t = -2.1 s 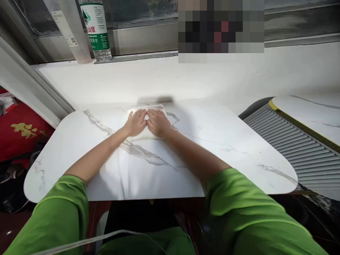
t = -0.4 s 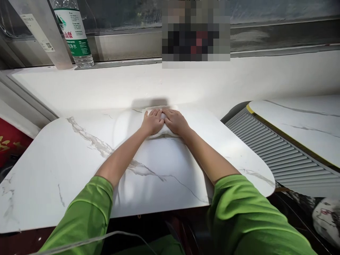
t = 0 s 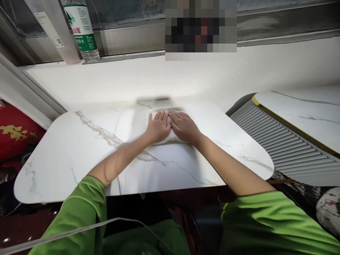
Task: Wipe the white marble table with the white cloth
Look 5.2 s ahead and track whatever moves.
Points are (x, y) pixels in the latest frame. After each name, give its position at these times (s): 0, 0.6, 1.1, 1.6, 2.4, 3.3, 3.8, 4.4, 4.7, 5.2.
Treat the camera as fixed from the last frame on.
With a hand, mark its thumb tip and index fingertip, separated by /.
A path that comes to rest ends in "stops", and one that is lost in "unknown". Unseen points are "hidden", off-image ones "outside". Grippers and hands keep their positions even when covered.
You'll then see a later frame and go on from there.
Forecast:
white folded cloth: (168, 126) (196, 164) (190, 118) (181, 113) (151, 153) (139, 123) (130, 162) (122, 116) (120, 124) (105, 168)
left hand: (168, 122)/(166, 114) (201, 161)/(194, 144) (190, 115)/(188, 107) (182, 109)/(181, 102) (151, 150)/(151, 136) (137, 120)/(140, 113) (127, 157)/(131, 143) (119, 114)/(121, 107) (118, 122)/(120, 114) (100, 165)/(104, 148)
right hand: (171, 122)/(165, 115) (202, 158)/(191, 141) (192, 115)/(186, 107) (185, 109)/(179, 103) (156, 147)/(150, 136) (142, 120)/(140, 112) (131, 156)/(128, 142) (123, 113)/(121, 109) (122, 120)/(120, 114) (103, 164)/(103, 149)

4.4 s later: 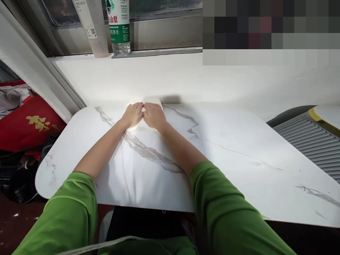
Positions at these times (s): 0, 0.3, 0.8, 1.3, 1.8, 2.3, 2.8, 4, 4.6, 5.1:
white folded cloth: (143, 115) (141, 123) (125, 171) (121, 123) (120, 126) (93, 172) (103, 128) (91, 177) (121, 116) (131, 136)
left hand: (141, 112)/(144, 105) (140, 121)/(143, 112) (121, 167)/(125, 149) (118, 121)/(121, 112) (117, 125)/(121, 116) (87, 171)/(94, 153) (101, 127)/(106, 118) (87, 176)/(93, 156) (119, 113)/(121, 106) (127, 134)/(129, 123)
right hand: (146, 111)/(143, 107) (145, 119)/(143, 113) (124, 167)/(124, 149) (123, 119)/(120, 114) (121, 124)/(120, 117) (89, 171)/(92, 152) (103, 126)/(105, 119) (88, 177)/(92, 155) (122, 113)/(121, 107) (131, 134)/(129, 124)

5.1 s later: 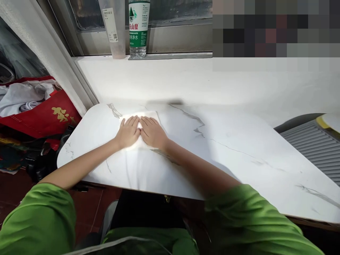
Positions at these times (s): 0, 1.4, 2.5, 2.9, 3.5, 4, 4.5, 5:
white folded cloth: (141, 130) (183, 156) (198, 133) (240, 173) (220, 115) (214, 141) (201, 148) (191, 116)
left hand: (138, 128)/(139, 118) (186, 152)/(184, 136) (199, 129)/(197, 119) (249, 171)/(241, 152) (224, 110)/(223, 103) (215, 136)/(215, 126) (202, 144)/(202, 131) (192, 112)/(193, 105)
right hand: (142, 128)/(139, 119) (190, 154)/(182, 139) (203, 130)/(195, 120) (250, 171)/(239, 152) (226, 111)/(218, 106) (219, 138)/(212, 126) (208, 145)/(201, 133) (197, 112)/(191, 107)

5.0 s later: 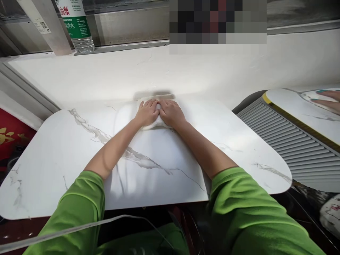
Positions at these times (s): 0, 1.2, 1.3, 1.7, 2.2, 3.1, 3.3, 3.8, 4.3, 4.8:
white folded cloth: (158, 113) (138, 116) (138, 116) (131, 141) (107, 159) (98, 149) (81, 179) (81, 137) (88, 127) (47, 174)
left hand: (157, 109)/(158, 102) (135, 112)/(139, 105) (134, 113)/(139, 106) (128, 138)/(132, 127) (104, 158)/(109, 141) (95, 149)/(100, 135) (76, 178)/(83, 157) (77, 136)/(82, 125) (82, 127)/(88, 117) (39, 173)/(48, 153)
right hand: (161, 108)/(156, 104) (138, 112)/(136, 107) (138, 113)/(136, 107) (130, 139)/(131, 127) (107, 158)/(106, 142) (97, 150)/(97, 136) (77, 179)/(80, 159) (77, 136)/(80, 127) (85, 126)/(86, 118) (39, 173)/(44, 155)

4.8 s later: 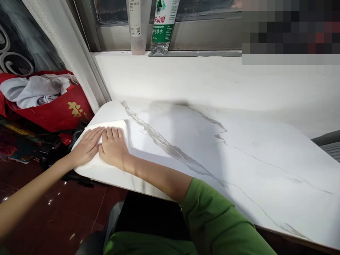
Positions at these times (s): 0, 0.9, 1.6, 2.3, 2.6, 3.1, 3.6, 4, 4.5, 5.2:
white folded cloth: (103, 147) (128, 118) (161, 140) (179, 144) (190, 171) (198, 118) (219, 151) (285, 187) (249, 122) (228, 174)
left hand: (99, 144)/(105, 130) (125, 117)/(128, 109) (161, 138)/(163, 126) (179, 142)/(182, 130) (192, 168)/(197, 152) (198, 114)/(200, 106) (222, 149)/(219, 134) (295, 184)/(283, 161) (258, 118)/(255, 109) (231, 172)/(230, 154)
right hand: (100, 144)/(104, 131) (129, 116)/(127, 111) (165, 138)/(160, 127) (181, 144)/(180, 131) (193, 171)/(190, 151) (203, 116)/(197, 109) (226, 150)/(217, 136) (301, 183)/(279, 166) (260, 119)/(250, 111) (238, 173)/(227, 153)

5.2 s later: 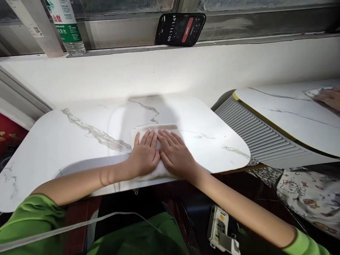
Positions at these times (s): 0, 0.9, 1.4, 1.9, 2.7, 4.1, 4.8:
white folded cloth: (158, 152) (138, 112) (127, 161) (112, 121) (101, 163) (47, 176) (74, 122)
left hand: (158, 150)/(158, 135) (136, 109)/(137, 103) (126, 158)/(128, 143) (110, 115)/(112, 109) (97, 157)/(102, 143) (40, 169)/(52, 152) (68, 117)/(74, 111)
right hand: (161, 149)/(154, 136) (139, 109)/(136, 105) (130, 157)/(126, 143) (112, 116)/(111, 110) (99, 160)/(102, 144) (40, 174)/(49, 153) (70, 119)/(72, 111)

